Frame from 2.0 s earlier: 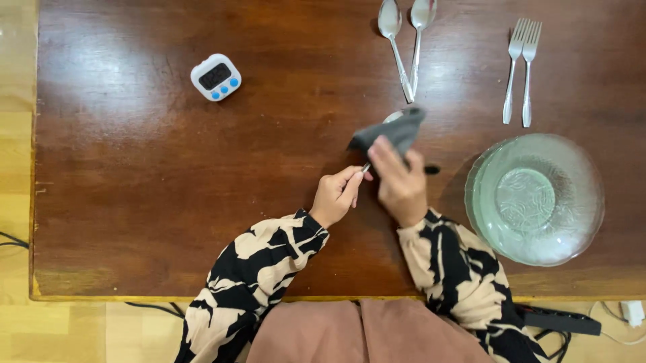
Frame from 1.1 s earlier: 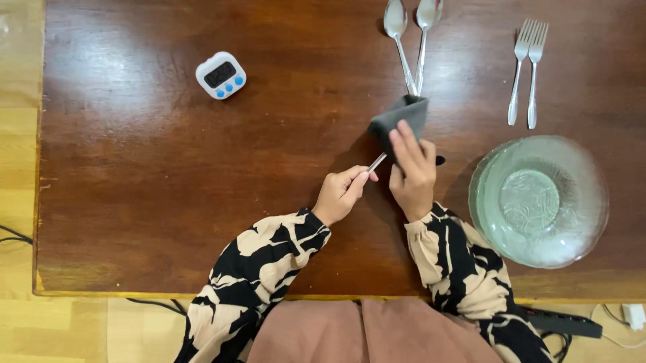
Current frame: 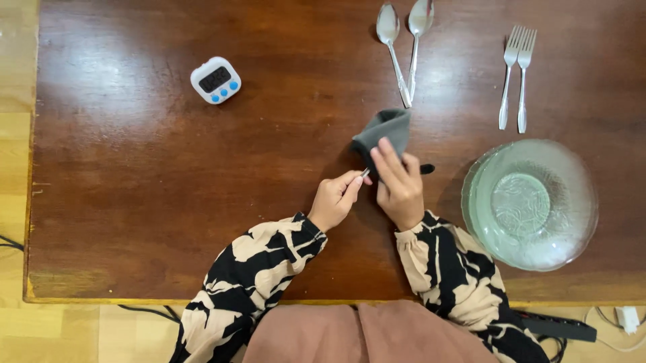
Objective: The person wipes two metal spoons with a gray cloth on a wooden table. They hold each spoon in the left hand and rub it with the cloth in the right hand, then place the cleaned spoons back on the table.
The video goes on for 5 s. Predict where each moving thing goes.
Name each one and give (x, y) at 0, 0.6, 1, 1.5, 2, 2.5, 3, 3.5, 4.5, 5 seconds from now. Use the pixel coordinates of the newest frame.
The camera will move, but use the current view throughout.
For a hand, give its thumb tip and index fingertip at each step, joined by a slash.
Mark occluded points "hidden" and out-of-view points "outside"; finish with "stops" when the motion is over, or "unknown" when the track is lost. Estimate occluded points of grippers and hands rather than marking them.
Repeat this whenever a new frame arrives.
gray cloth: (384, 135) (384, 135) (396, 127) (397, 125) (385, 134) (385, 141) (388, 135) (394, 127) (382, 139) (373, 152)
metal spoon: (366, 171) (369, 170) (377, 163) (380, 164) (370, 168) (369, 171) (373, 170) (377, 165) (364, 172) (364, 162)
left hand: (357, 180)/(368, 182) (358, 180)/(369, 184) (358, 181)/(369, 184) (360, 182)/(372, 185) (356, 180)/(368, 184) (357, 182)/(368, 186) (357, 182)/(366, 188) (357, 181)/(366, 188) (350, 177)/(366, 180) (339, 176)/(356, 197)
right hand: (393, 166)/(378, 144) (391, 168)/(375, 149) (398, 163)/(392, 137) (399, 161)/(393, 131) (396, 166)/(381, 147) (397, 177)/(381, 152) (403, 169)/(385, 149) (405, 163)/(391, 137) (395, 169)/(374, 155) (383, 179)/(358, 170)

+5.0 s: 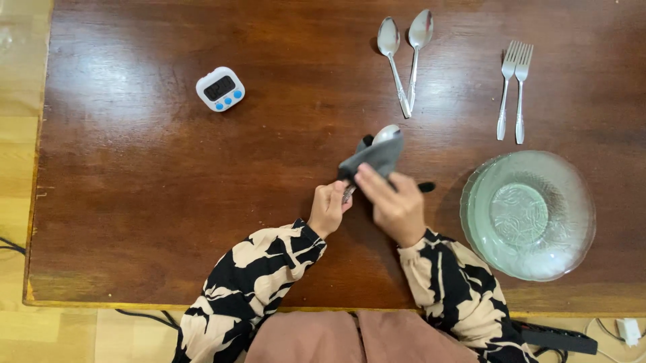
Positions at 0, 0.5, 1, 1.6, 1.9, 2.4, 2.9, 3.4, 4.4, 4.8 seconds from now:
gray cloth: (372, 158) (376, 152) (397, 135) (403, 138) (395, 143) (402, 138) (373, 150) (356, 170) (357, 168) (361, 162)
metal spoon: (363, 168) (362, 175) (375, 172) (379, 171) (377, 173) (380, 171) (358, 176) (360, 167) stops
left hand: (339, 182)/(356, 202) (344, 181)/(362, 184) (350, 185)/(368, 181) (350, 187)/(369, 182) (350, 187)/(369, 182) (353, 187)/(371, 182) (338, 181)/(360, 185) (331, 174)/(349, 197) (324, 177)/(358, 174) (335, 175)/(355, 180)
right hand: (382, 185)/(358, 176) (388, 179)/(366, 166) (403, 168)/(386, 145) (411, 170)/(395, 151) (409, 173)/(389, 154) (408, 170)/(389, 149) (387, 179)/(362, 163) (366, 199)/(342, 192) (365, 191)/(347, 188) (378, 185)/(358, 179)

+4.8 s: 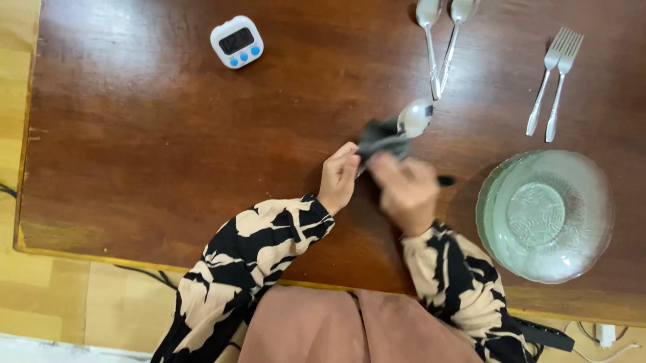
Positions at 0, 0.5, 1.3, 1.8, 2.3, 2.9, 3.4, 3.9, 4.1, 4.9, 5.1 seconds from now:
gray cloth: (383, 143) (427, 124) (417, 131) (439, 119) (422, 121) (406, 129) (395, 136) (383, 136) (374, 150) stops
metal spoon: (385, 146) (398, 156) (393, 158) (400, 154) (399, 156) (381, 156) (384, 142) (384, 137) (383, 137) (391, 138) (392, 139)
left hand: (353, 154)/(371, 161) (382, 166)/(385, 163) (379, 166)/(381, 165) (380, 165)/(383, 164) (381, 167)/(383, 166) (354, 150)/(378, 158) (349, 152)/(369, 165) (349, 158)/(366, 169) (347, 160)/(370, 155) (358, 165)/(380, 149) (360, 160)/(380, 151)
right hand: (398, 170)/(377, 161) (433, 155)/(418, 136) (427, 164)/(412, 141) (436, 158)/(435, 125) (428, 155)/(420, 128) (404, 161)/(386, 143) (398, 165)/(377, 153) (393, 162)/(376, 155) (375, 179)/(358, 174) (383, 177)/(366, 175) (380, 180)/(362, 176)

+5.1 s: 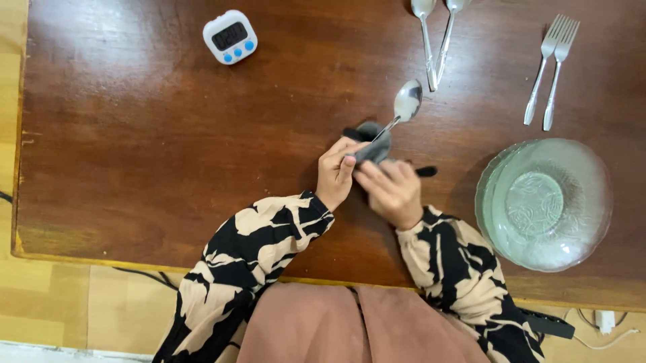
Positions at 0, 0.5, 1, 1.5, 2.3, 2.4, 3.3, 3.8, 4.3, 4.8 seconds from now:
gray cloth: (369, 144) (427, 102) (423, 101) (405, 107) (403, 114) (418, 103) (416, 120) (415, 135) (441, 121) (427, 123)
metal spoon: (384, 132) (393, 138) (393, 141) (389, 141) (384, 146) (395, 143) (394, 151) (396, 155) (399, 158) (401, 159)
left hand: (352, 155)/(372, 145) (374, 155)/(380, 150) (375, 155)/(380, 152) (374, 155)/(380, 151) (373, 154)/(381, 151) (375, 157)/(382, 154) (376, 161)/(382, 160) (377, 163)/(383, 166) (378, 166)/(384, 169) (381, 167)/(388, 169)
right hand: (373, 173)/(354, 170) (428, 131)/(422, 108) (428, 127)/(425, 101) (419, 136)/(409, 110) (415, 147)/(399, 126) (430, 133)/(424, 102) (430, 158)/(424, 127) (420, 168)/(427, 137) (439, 160)/(451, 123) (430, 159)/(435, 122)

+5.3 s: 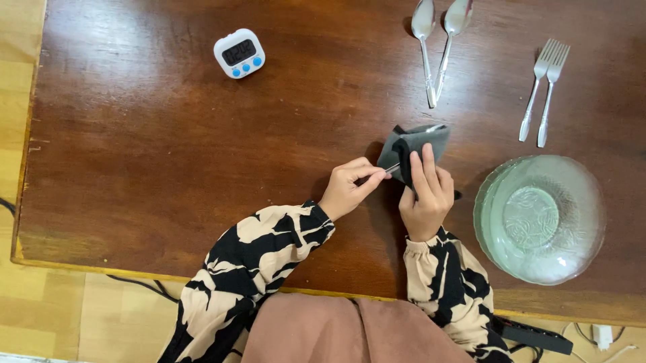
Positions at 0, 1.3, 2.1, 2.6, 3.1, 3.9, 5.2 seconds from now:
gray cloth: (412, 148) (419, 135) (413, 188) (418, 167) (379, 199) (531, 133) hidden
metal spoon: (394, 168) (393, 166) (404, 180) (400, 172) (352, 130) (546, 82) (531, 81)
left hand: (381, 174)/(388, 176) (377, 171)/(383, 183) (380, 176)/(380, 188) (376, 171)/(376, 185) (355, 145)/(347, 166) (371, 150)/(382, 158) (378, 154)/(388, 161)
right hand: (419, 179)/(412, 152) (420, 168)/(413, 143) (431, 202)/(434, 179) (428, 187)/(432, 161) (381, 158)/(376, 146) (544, 85)/(534, 87) unknown

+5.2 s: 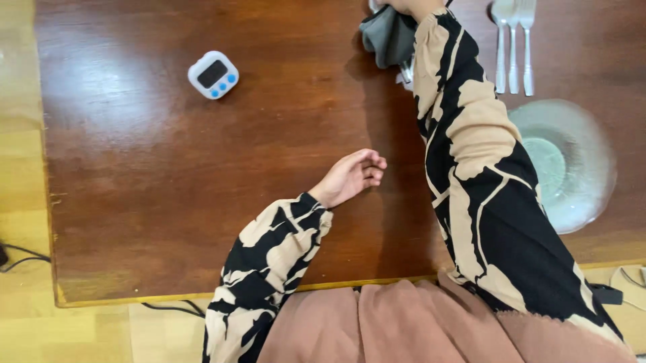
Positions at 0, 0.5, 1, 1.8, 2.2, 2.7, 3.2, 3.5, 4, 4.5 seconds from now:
gray cloth: hidden (363, 87) (405, 72) (357, 109) (380, 93) (369, 103) (360, 111) (359, 109) (363, 103) (374, 107)
metal spoon: hidden (351, 74) (324, 114) (332, 138) (338, 123) (333, 130) (335, 135) (333, 132) (333, 128) (337, 134)
left hand: (363, 152)/(374, 157) (326, 137)/(318, 115) (326, 143)/(328, 121) (331, 152)/(335, 133) (330, 153)/(336, 129) (329, 151)/(334, 127) (333, 155)/(337, 131) (331, 154)/(335, 130) (331, 152)/(334, 128) (331, 159)/(337, 135)

